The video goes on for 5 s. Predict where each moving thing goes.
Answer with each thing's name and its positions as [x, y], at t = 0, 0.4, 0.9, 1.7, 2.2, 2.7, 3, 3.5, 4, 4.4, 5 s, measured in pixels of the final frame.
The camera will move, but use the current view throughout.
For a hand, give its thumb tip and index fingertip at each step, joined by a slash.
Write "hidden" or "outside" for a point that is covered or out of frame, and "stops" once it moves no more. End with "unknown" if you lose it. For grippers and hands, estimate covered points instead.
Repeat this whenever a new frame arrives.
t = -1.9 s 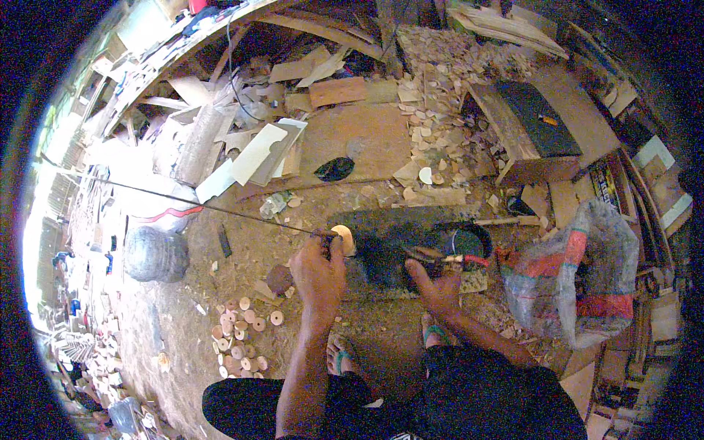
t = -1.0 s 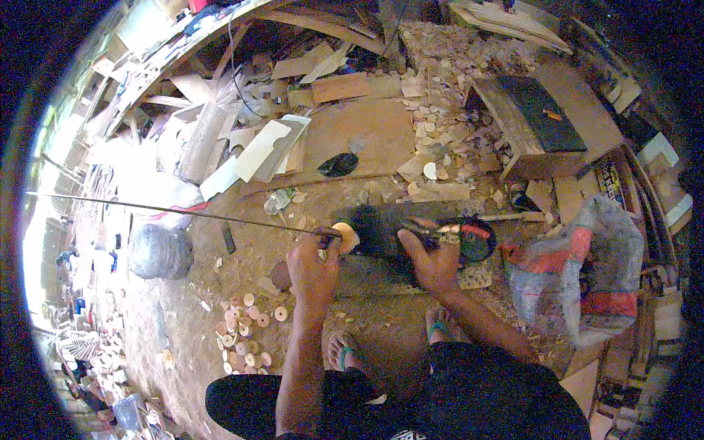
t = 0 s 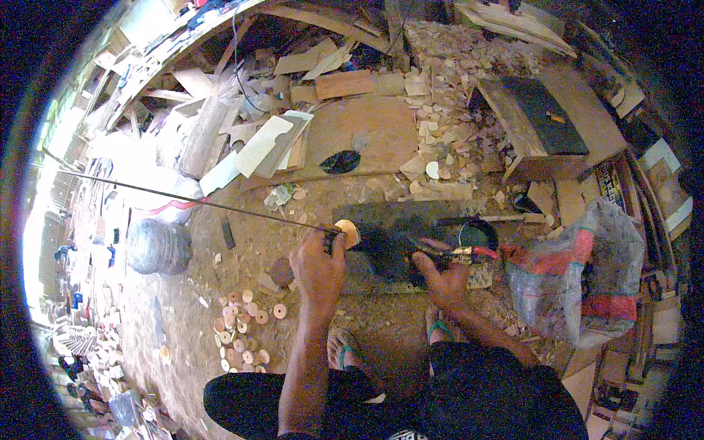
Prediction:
long thin metal rod: [225, 207] [221, 204] [224, 205] [227, 217] [233, 226] [228, 229] [233, 217] [224, 224] [223, 202] stops
wide paintbrush with red-tipped handle: [431, 254] [429, 258] [426, 262] [441, 216] [437, 216] [430, 239] [423, 260] [417, 266] [423, 256] [426, 240] [415, 255]
right hand: [416, 256]/[422, 243] [414, 259]/[419, 247] [411, 260]/[418, 248] [429, 220]/[438, 214] [423, 219]/[432, 210] [419, 239]/[426, 232] [413, 257]/[417, 250] [406, 265]/[413, 254] [411, 254]/[417, 248] [413, 238]/[418, 234] [406, 251]/[411, 242]

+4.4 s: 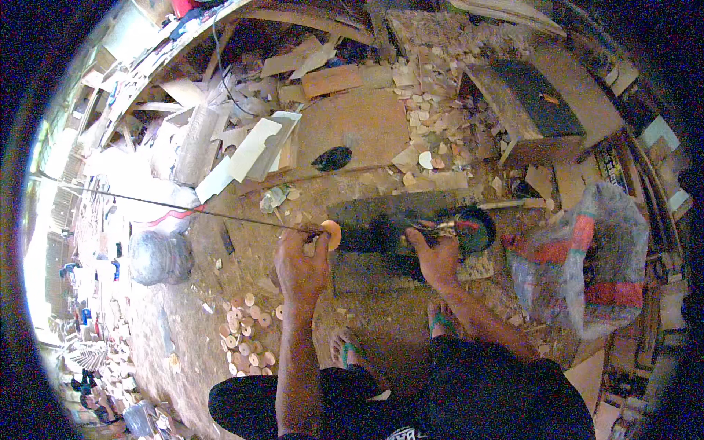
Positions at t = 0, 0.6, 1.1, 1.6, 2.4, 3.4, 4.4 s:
long thin metal rod: [215, 213] [217, 212] [221, 212] [222, 219] [218, 229] [217, 242] [216, 239]
stack of black-painted wooden discs: [360, 239] [357, 238] [367, 239] [379, 239] [359, 237] [355, 237] [329, 254]
wide paintbrush with red-tipped handle: [420, 233] [409, 250] [422, 252] [435, 222] [418, 246] [422, 219] [390, 245]
left hand: [325, 235]/[320, 231] [325, 232]/[318, 233] [335, 235]/[326, 243] [349, 236]/[339, 241] [325, 233]/[316, 238] [320, 236]/[313, 244] [286, 248]/[282, 252]
right hand: [406, 233]/[412, 227] [399, 247]/[405, 236] [411, 254]/[415, 241] [420, 229]/[427, 215] [407, 249]/[411, 238] [410, 224]/[418, 217] [381, 246]/[387, 243]

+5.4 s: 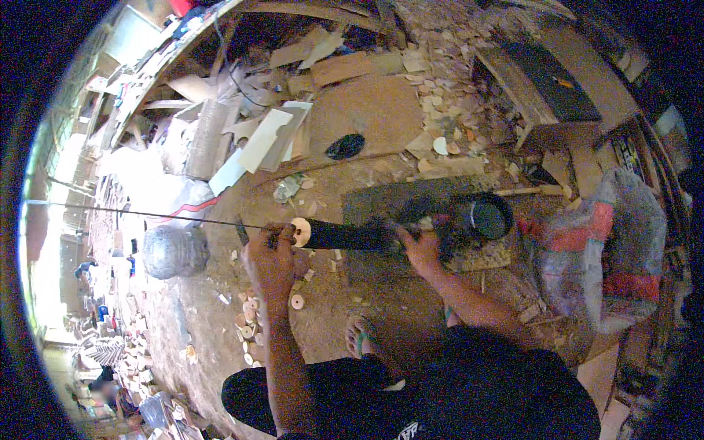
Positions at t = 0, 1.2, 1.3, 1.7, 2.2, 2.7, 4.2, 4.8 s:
long thin metal rod: [204, 220] [204, 222] [212, 217] [201, 215] [206, 205] [205, 200] [203, 206] [227, 207]
wide paintbrush with red-tipped handle: [403, 229] [391, 239] [390, 214] [391, 250] [384, 246] [388, 222] [386, 205] [515, 232]
left hand: [287, 226]/[287, 230] [294, 224]/[291, 229] [300, 223]/[296, 228] [298, 221]/[293, 230] [298, 218]/[295, 226] [304, 217]/[301, 228] [295, 216]/[289, 222] [287, 214]/[284, 213]
right hand: [401, 229]/[407, 228] [383, 235]/[388, 227] [383, 219]/[389, 210] [383, 249]/[388, 235] [375, 254]/[381, 237] [381, 229]/[387, 213] [379, 208]/[387, 201] [513, 227]/[513, 224]

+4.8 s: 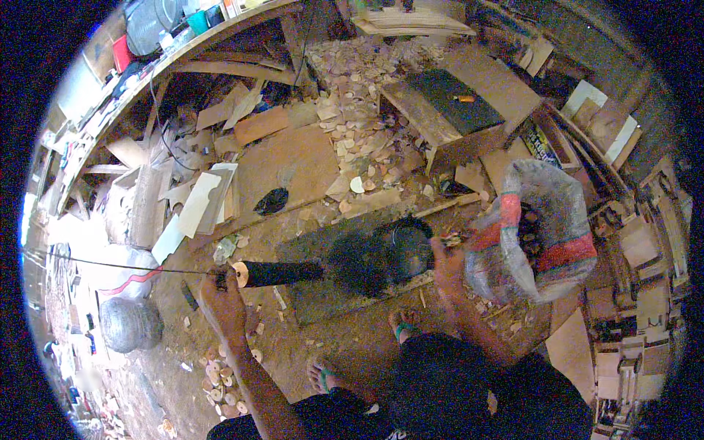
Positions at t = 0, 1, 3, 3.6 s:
long thin metal rod: [176, 271] [234, 115] hidden hidden
stack of black-painted wooden discs: [279, 273] [283, 237] [672, 209] [548, 214]
wide paintbrush with red-tipped handle: [437, 244] [421, 262] [440, 260] [440, 260]
left hand: [229, 271]/[226, 271] [252, 171]/[241, 171] [578, 216]/[597, 226] [364, 133]/[390, 123]
right hand: [435, 241]/[436, 239] [427, 277]/[425, 274] unknown

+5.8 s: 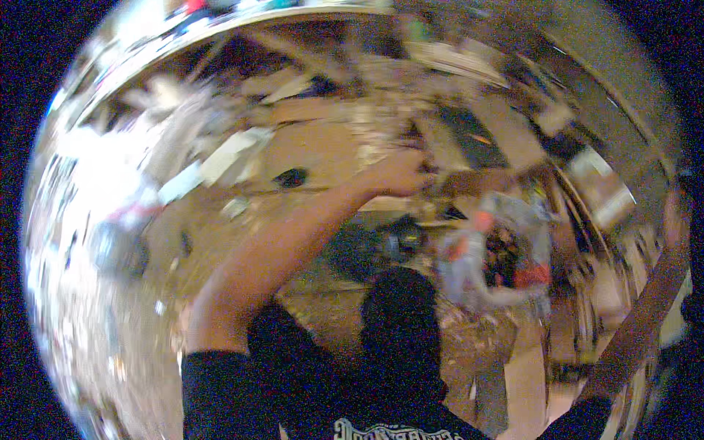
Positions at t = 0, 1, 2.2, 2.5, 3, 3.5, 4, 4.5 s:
long thin metal rod: hidden [243, 282] [276, 262] [276, 262] [278, 261] [283, 262] [283, 263] [287, 265]
stack of unpainted wooden discs: hidden [219, 306] [192, 302] [195, 298] [197, 300] [196, 294] [185, 309] [187, 315]
left hand: [436, 185]/[434, 176] [327, 254]/[330, 254] [218, 316]/[207, 306] [224, 311]/[211, 305] [225, 313]/[214, 306] [215, 302]/[204, 291] [210, 324]/[201, 314] [204, 327]/[200, 320]

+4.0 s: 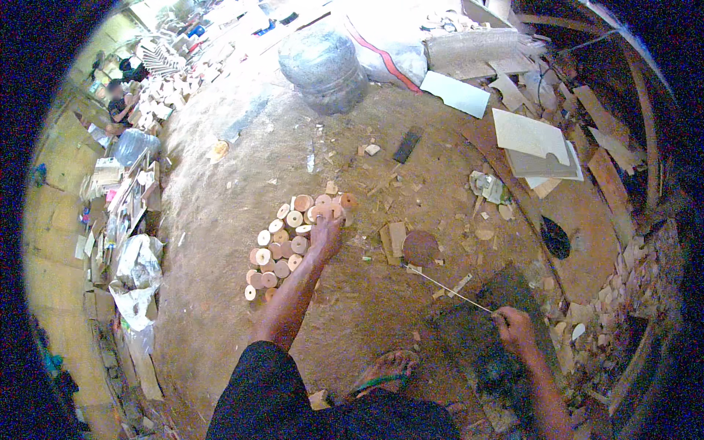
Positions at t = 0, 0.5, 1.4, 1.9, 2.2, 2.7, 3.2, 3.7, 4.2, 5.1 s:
long thin metal rod: [464, 298] [463, 303] [455, 304] [455, 308] [454, 309] [458, 302] [459, 294] [454, 295] [458, 304] [447, 302]
stack of unpainted wooden discs: [333, 222] [327, 228] [323, 232] [323, 231] [321, 228] [322, 229] [353, 234] [366, 250] [380, 265] [393, 282]
left hand: [337, 233]/[340, 216] [329, 228]/[333, 218] [324, 237]/[327, 217] [326, 235]/[328, 221] [325, 229]/[325, 223] [324, 237]/[327, 226] [350, 236]/[347, 221] [361, 252]/[362, 232] [379, 275]/[386, 255] [378, 294]/[389, 241]
right hand: [494, 317]/[496, 316] [493, 319]/[494, 317] [486, 322]/[488, 318] [485, 325]/[487, 322] [484, 327]/[487, 322] [485, 318]/[487, 316] [482, 309]/[482, 304] [477, 311]/[474, 304] [478, 322]/[472, 308] [480, 320]/[474, 310]

